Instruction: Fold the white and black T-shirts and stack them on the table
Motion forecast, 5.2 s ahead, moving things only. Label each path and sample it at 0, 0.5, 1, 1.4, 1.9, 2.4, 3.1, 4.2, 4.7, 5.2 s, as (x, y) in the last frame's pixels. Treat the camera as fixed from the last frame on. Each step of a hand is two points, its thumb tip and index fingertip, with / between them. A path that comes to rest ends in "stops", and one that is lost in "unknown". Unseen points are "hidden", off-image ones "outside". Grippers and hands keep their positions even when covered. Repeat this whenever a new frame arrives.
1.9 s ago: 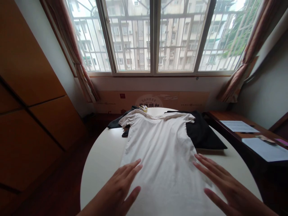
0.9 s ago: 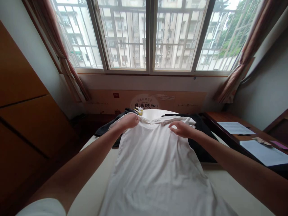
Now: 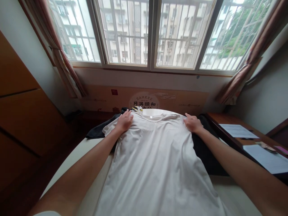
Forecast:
white T-shirt: (154, 159) (155, 163) (156, 167) (155, 169) (153, 170) (154, 168) (154, 171) (156, 167) stops
left hand: (132, 116)/(131, 112) (112, 121)/(108, 122) (113, 128)/(109, 129) (102, 124)/(100, 125) (104, 130)/(100, 123) (102, 129)/(103, 127) (114, 127)/(117, 121) (137, 120)/(137, 115) stops
right hand: (183, 119)/(185, 115) (194, 125)/(196, 128) (201, 122)/(200, 127) (200, 124)/(198, 127) (197, 128)/(198, 130) unknown

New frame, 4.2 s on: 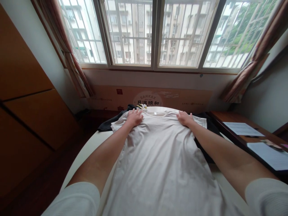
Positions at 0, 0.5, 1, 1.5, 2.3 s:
left hand: (142, 115)/(142, 110) (142, 115)/(142, 111) (143, 115)/(142, 111) (143, 115)/(142, 111) (158, 124)/(159, 120)
right hand: (178, 114)/(179, 111) (193, 118)/(200, 118) unknown

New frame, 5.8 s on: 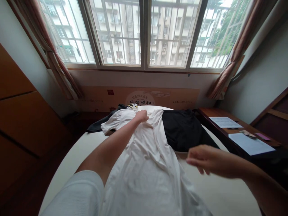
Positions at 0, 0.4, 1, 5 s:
right hand: (186, 159)/(195, 166) (160, 113)/(160, 111) (157, 110)/(158, 108) (213, 186)/(208, 187)

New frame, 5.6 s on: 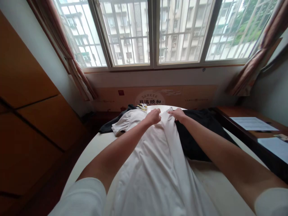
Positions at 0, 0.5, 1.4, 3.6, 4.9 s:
left hand: (158, 117)/(160, 113) (157, 110)/(157, 108) (168, 134)/(170, 139) (183, 199)/(177, 211) (174, 116)/(174, 112)

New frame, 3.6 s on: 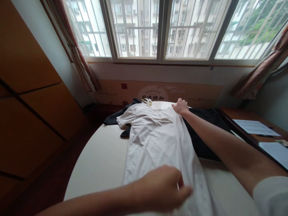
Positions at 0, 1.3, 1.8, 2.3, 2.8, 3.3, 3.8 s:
white T-shirt: (160, 151) (161, 152) (159, 152) (158, 154) (158, 155) (169, 153) (171, 150)
left hand: (192, 194)/(186, 205) (179, 114)/(179, 109) (159, 108)/(157, 104) (127, 118)/(124, 118) (144, 105)/(141, 109) (156, 101)/(157, 97) (159, 104)/(158, 105)

